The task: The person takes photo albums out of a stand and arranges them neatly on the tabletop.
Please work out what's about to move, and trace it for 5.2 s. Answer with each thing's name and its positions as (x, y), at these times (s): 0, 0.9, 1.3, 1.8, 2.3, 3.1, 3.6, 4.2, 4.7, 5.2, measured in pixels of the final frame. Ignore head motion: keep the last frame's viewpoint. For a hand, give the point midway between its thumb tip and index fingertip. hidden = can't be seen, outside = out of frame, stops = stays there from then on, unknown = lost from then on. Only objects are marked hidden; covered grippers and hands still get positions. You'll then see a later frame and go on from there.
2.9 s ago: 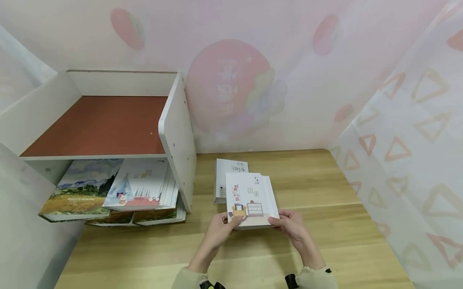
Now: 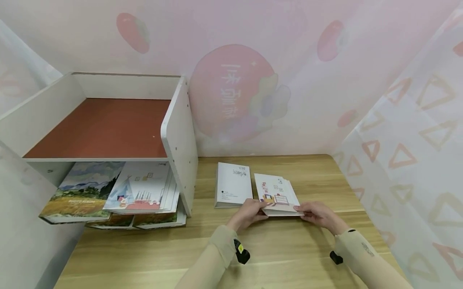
stack of white albums with furniture illustration: (278, 194) (275, 187) (275, 185) stops
left hand: (262, 204) (258, 195) (258, 196) (256, 197) stops
right hand: (289, 208) (286, 199) stops

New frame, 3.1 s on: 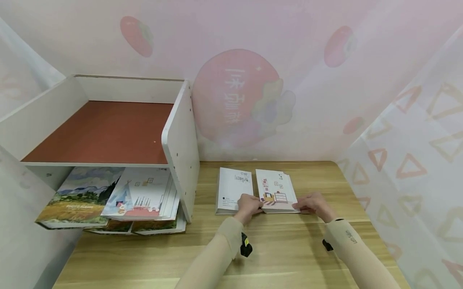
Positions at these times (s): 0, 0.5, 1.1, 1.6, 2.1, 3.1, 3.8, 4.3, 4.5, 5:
left hand: (255, 202) (258, 204) (257, 204) (256, 204) (256, 204) (258, 205) (240, 211) (215, 214) (207, 215) (183, 221)
right hand: (288, 204) (289, 205) (289, 207) (290, 207) (289, 207) (289, 202) (278, 200) (261, 207) (252, 212) (229, 216)

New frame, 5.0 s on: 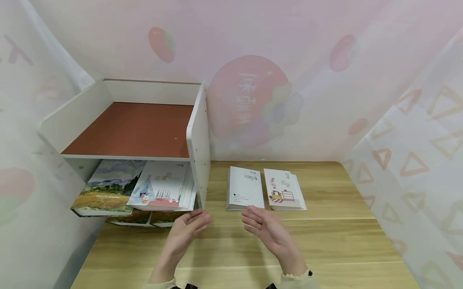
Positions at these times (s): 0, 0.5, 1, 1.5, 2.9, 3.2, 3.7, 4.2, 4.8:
stack of white albums with blue tent illustration: (163, 185) (163, 185) (163, 185) (163, 185) (161, 192) (160, 194) stops
left hand: (199, 212) (175, 209) (149, 201) (141, 198) (136, 205) (134, 207) stops
right hand: (242, 208) (226, 208) (211, 206) (195, 203) (178, 209) (175, 211) (170, 214) stops

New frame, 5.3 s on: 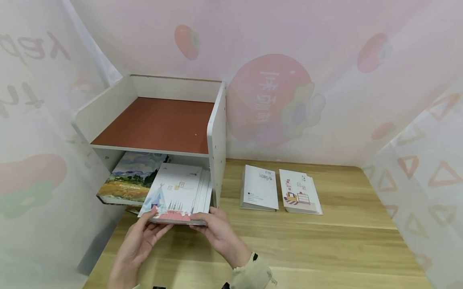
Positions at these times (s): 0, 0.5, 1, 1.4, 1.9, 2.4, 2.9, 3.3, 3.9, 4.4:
stack of white albums with blue tent illustration: (176, 193) (175, 196) (172, 203) (166, 212) (170, 218) (180, 219) (195, 219) (206, 219) (229, 220) (245, 218)
left hand: (153, 206) (151, 209) (148, 220) (143, 233) (143, 240) (155, 244) (171, 244) (184, 243) (207, 246) (224, 242)
right hand: (185, 212) (183, 216) (180, 223) (176, 232) (178, 241) (188, 241) (204, 240) (216, 239) (239, 241) (255, 236)

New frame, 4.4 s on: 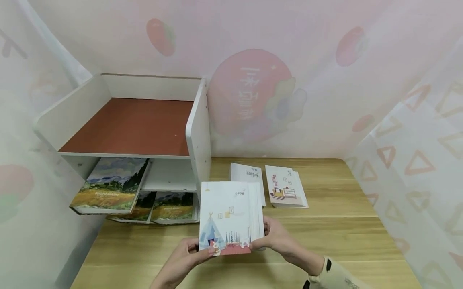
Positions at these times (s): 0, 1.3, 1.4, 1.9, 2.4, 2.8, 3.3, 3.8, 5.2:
stack of white albums with blue tent illustration: (231, 218) (255, 213) (256, 215) (264, 217) (270, 215) (273, 215) (275, 216) (279, 214) (294, 207)
left hand: (210, 245) (236, 240) (238, 241) (247, 243) (253, 241) (256, 240) (259, 239) (263, 239) (276, 229)
right hand: (242, 236) (264, 229) (265, 230) (272, 232) (278, 230) (281, 229) (283, 229) (287, 227) (301, 220)

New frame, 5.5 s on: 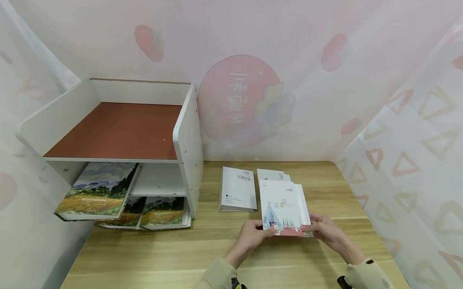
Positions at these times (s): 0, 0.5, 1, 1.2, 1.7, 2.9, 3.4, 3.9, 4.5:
stack of white albums with blue tent illustration: (285, 209) (288, 206) (293, 206) (296, 204) (299, 200) (303, 196) (304, 194) (308, 193) (309, 192)
left hand: (269, 230) (272, 226) (276, 223) (278, 222) (279, 219) (287, 209) (284, 200) (289, 200) (294, 203)
right hand: (293, 222) (296, 221) (301, 222) (303, 221) (304, 215) (311, 208) (313, 208) (321, 204) (322, 203)

